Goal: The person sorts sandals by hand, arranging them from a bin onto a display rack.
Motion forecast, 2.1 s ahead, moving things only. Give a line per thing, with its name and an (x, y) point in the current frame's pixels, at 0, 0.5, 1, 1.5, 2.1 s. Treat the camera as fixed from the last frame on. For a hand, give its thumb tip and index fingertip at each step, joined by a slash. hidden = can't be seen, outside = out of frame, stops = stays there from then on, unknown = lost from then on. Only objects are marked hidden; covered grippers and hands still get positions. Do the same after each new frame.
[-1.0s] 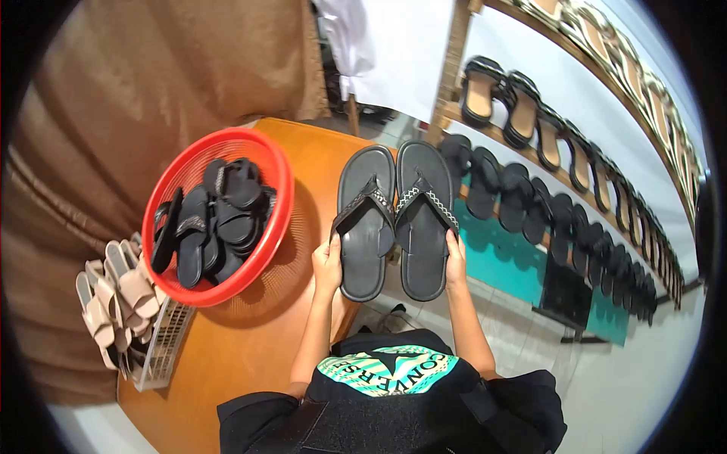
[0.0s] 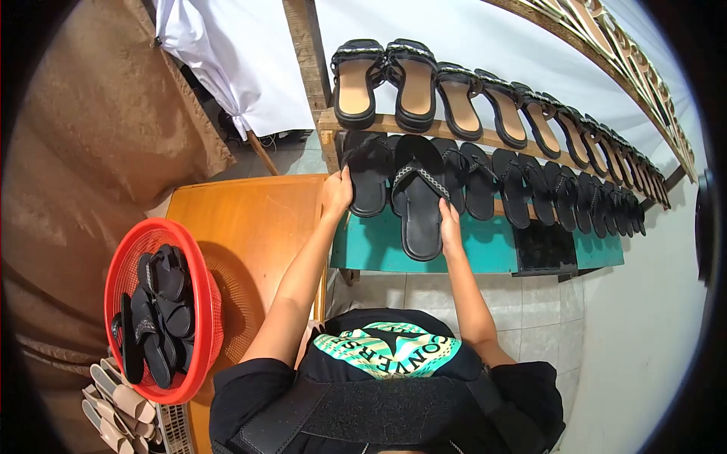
black flip-flop with patterned strap: (420, 199) (420, 197) (418, 194) (416, 177) (412, 180)
left hand: (346, 167)/(345, 178) (344, 166)/(343, 175) (347, 168)/(338, 177) (373, 173)/(358, 164) (376, 163)/(366, 160)
right hand: (444, 199)/(436, 196) (443, 195)/(436, 193) (440, 191)/(434, 191) (437, 167)/(432, 168) (433, 168)/(427, 171)

